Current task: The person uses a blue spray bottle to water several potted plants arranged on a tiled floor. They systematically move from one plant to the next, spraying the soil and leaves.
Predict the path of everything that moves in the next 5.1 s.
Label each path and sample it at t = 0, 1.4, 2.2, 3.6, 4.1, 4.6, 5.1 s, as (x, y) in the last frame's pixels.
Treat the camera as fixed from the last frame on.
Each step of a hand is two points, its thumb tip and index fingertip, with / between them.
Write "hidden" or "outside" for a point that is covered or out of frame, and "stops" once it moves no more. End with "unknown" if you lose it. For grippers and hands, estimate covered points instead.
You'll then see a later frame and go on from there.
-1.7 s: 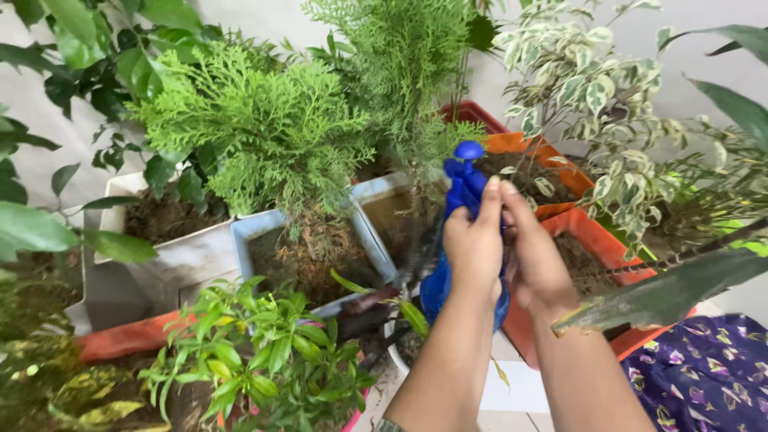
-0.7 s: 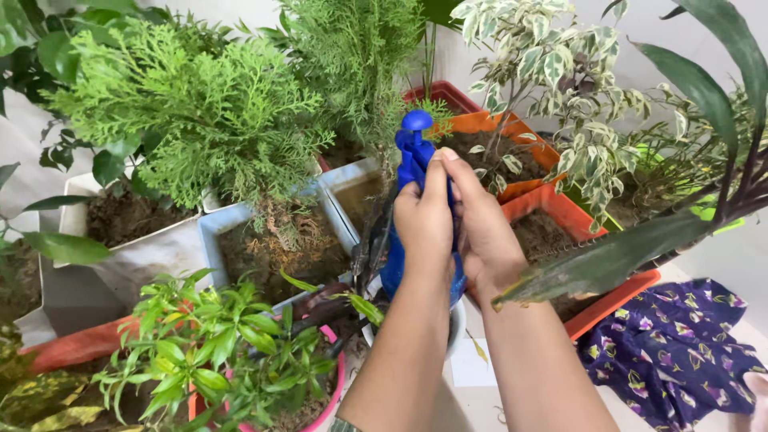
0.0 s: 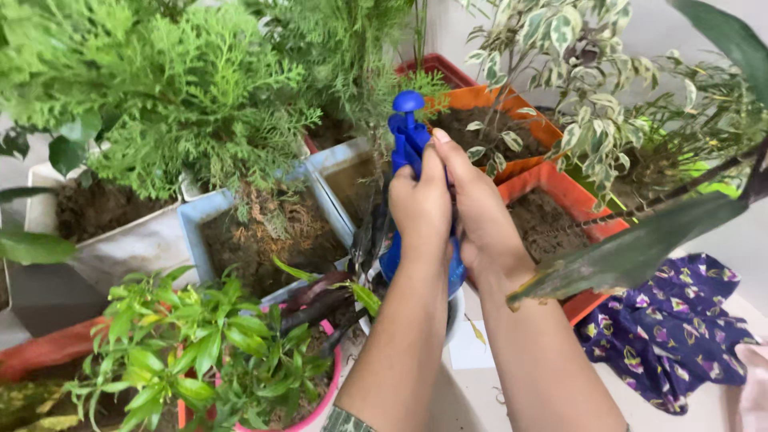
blue pump spray bottle: (418, 198) (420, 192) (418, 194) (456, 209) (451, 212) (458, 229) (455, 234)
left hand: (431, 145)/(445, 167) (444, 135)/(460, 156) (453, 137)/(460, 160) (443, 129)/(419, 117) (478, 133)/(429, 54) (442, 160)/(443, 77) (454, 159)/(442, 141)
right hand: (444, 138)/(421, 148) (468, 130)/(433, 146) (470, 140)/(447, 149) (504, 141)/(480, 173) (497, 155)/(475, 192) (490, 168)/(480, 211) (485, 171)/(473, 208)

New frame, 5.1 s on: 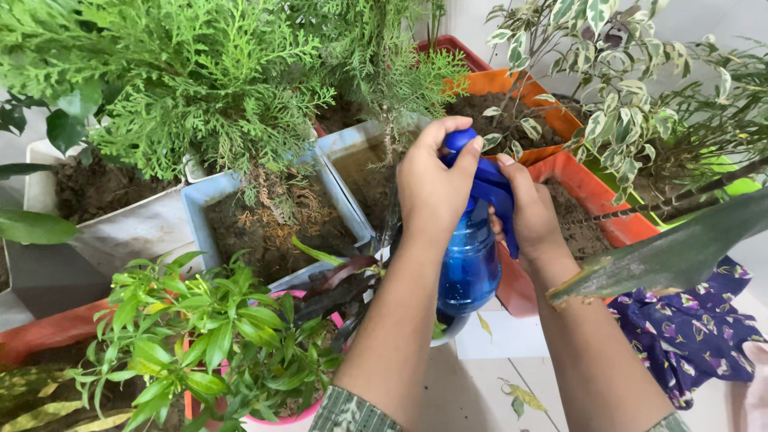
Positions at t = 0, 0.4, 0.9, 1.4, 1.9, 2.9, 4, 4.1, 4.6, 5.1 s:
blue pump spray bottle: (472, 226) (484, 218) (478, 231) (485, 226) (493, 227) (479, 224) (491, 224) (489, 227) (478, 213) (470, 200)
left hand: (475, 145)/(463, 126) (509, 78)/(498, 41) (496, 98)/(480, 60) (508, 162)/(501, 129) (529, 138)/(520, 70) (560, 172)/(542, 107) (489, 173)/(510, 128) (485, 179)/(498, 135) (449, 179)/(450, 193) (438, 213)/(421, 213)
right hand: (507, 160)/(491, 199) (539, 170)/(516, 192) (514, 181)/(491, 215) (545, 172)/(514, 206) (539, 173)/(510, 210) (558, 179)/(518, 198) (555, 171)/(518, 207) (549, 171)/(517, 204) (511, 145)/(483, 186) (520, 136)/(494, 170)

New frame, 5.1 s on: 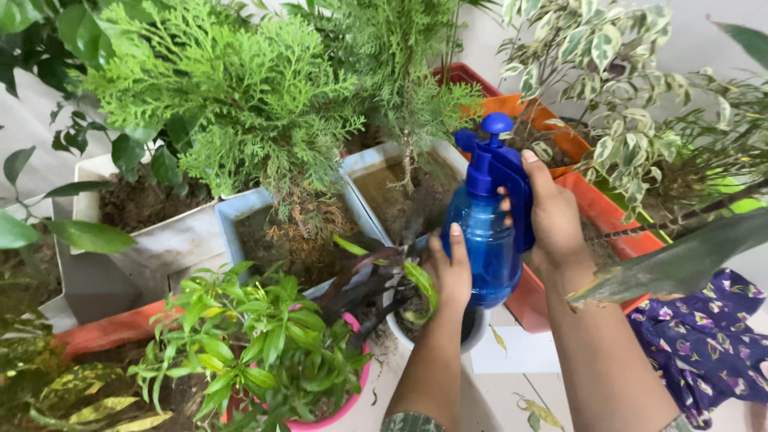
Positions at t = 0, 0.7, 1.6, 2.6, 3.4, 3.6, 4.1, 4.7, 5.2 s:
blue pump spray bottle: (485, 216) (476, 205) (467, 201) (453, 203) (446, 198) (446, 199) (481, 201) (480, 206) (483, 199)
left hand: (455, 228)/(437, 228) (426, 235)/(420, 250) (490, 165)/(449, 169) (480, 153)/(479, 185) (467, 154)/(468, 188) (471, 161)/(470, 185) (469, 169)/(478, 180) (432, 221)/(437, 236) (438, 227)/(441, 229)
right hand: (529, 157)/(506, 188) (512, 145)/(489, 174) (510, 155)/(489, 170) (499, 148)/(467, 173) (475, 147)/(451, 170) (476, 149)/(454, 170) (518, 142)/(496, 172) (527, 142)/(506, 167) (529, 139)/(503, 163)

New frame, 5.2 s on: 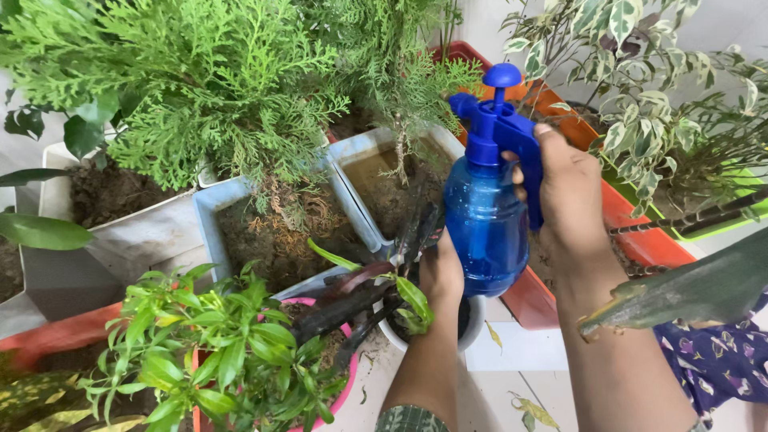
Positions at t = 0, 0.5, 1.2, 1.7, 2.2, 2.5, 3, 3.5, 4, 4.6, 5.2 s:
blue pump spray bottle: (487, 192) (490, 196) (536, 192) (477, 212) (473, 245) (463, 237) (462, 238) (463, 239) (464, 238) (466, 234) (467, 222)
left hand: (435, 220)/(439, 221) (441, 226)/(432, 232) (494, 211)/(484, 228) (434, 187)/(453, 189) (441, 207)/(450, 207) (434, 205)/(439, 207) (431, 205)/(444, 211) (441, 208)/(449, 216) (442, 206)/(446, 211) (443, 210)/(437, 225) (449, 206)/(441, 212)
right hand: (543, 123)/(511, 151) (551, 115)/(512, 159) (616, 98)/(579, 135) (487, 135)/(473, 179) (469, 164)/(459, 193) (472, 151)/(460, 193) (465, 159)/(453, 190) (463, 164)/(453, 191) (470, 163)/(459, 191) (482, 154)/(467, 192) (497, 142)/(476, 167)

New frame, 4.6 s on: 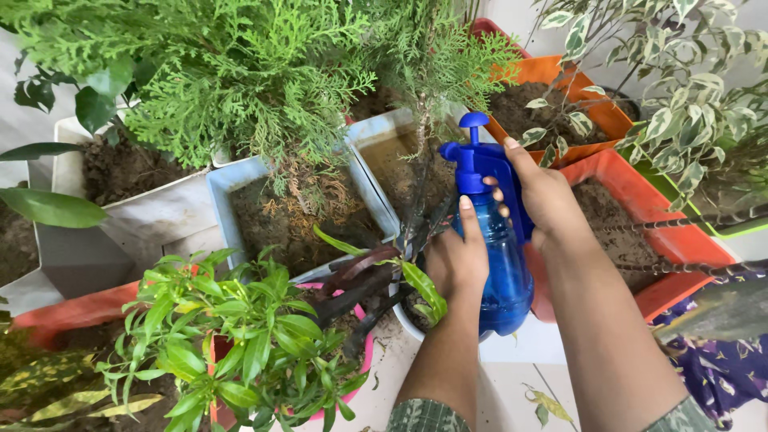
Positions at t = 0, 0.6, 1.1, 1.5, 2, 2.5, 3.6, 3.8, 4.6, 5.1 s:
blue pump spray bottle: (488, 228) (492, 215) (493, 220) (489, 221) (491, 224) (492, 226) (422, 206) (409, 212) (339, 191) (230, 223)
left hand: (465, 201)/(456, 217) (473, 198)/(462, 204) (473, 199)/(461, 200) (473, 199)/(464, 202) (473, 200)/(443, 192) (485, 190)/(492, 200) (427, 136)/(456, 165) (407, 147)/(435, 164) (315, 112)/(358, 159) (146, 151)/(217, 173)
right hand: (511, 142)/(492, 183) (530, 129)/(505, 156) (515, 141)/(496, 176) (510, 143)/(492, 179) (517, 135)/(497, 170) (513, 146)/(497, 179) (442, 154)/(425, 168) (422, 152)/(401, 160) (338, 112)/(317, 135) (109, 246)/(216, 168)

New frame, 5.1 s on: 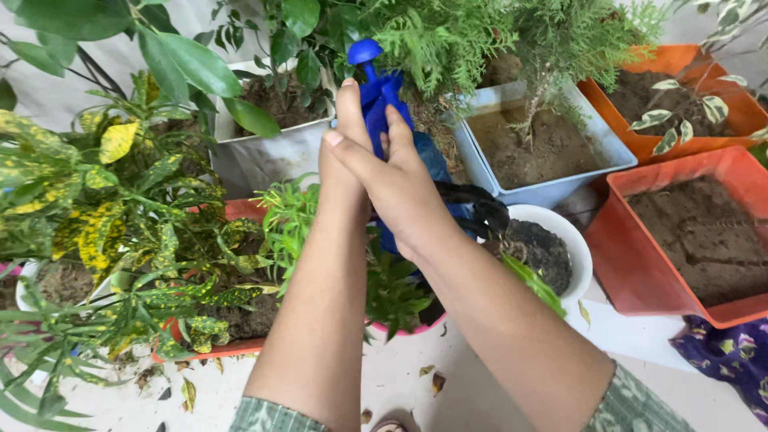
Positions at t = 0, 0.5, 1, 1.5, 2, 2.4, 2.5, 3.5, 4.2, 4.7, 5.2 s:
blue pump spray bottle: (390, 150) (401, 156) (415, 144) (427, 138) (442, 120) (503, 148) (509, 151) (530, 119) (533, 124) (575, 125) (566, 127)
left hand: (349, 86)/(380, 115) (384, 104)/(410, 128) (415, 94)/(436, 119) (396, 88)/(444, 96) (455, 61)/(487, 94) (551, 75)/(554, 104) (562, 86)/(562, 114) (562, 61)/(561, 89) (594, 88)/(587, 106) (643, 89)/(638, 106) (622, 85)/(618, 116)
right hand: (336, 137)/(386, 108) (370, 130)/(385, 117) (399, 114)/(400, 106) (408, 106)/(413, 100) (451, 83)/(448, 85) (550, 84)/(536, 88) (557, 89)/(540, 91) (570, 82)/(542, 85) (578, 100)/(572, 81) (617, 104)/(615, 74) (612, 96)/(603, 93)

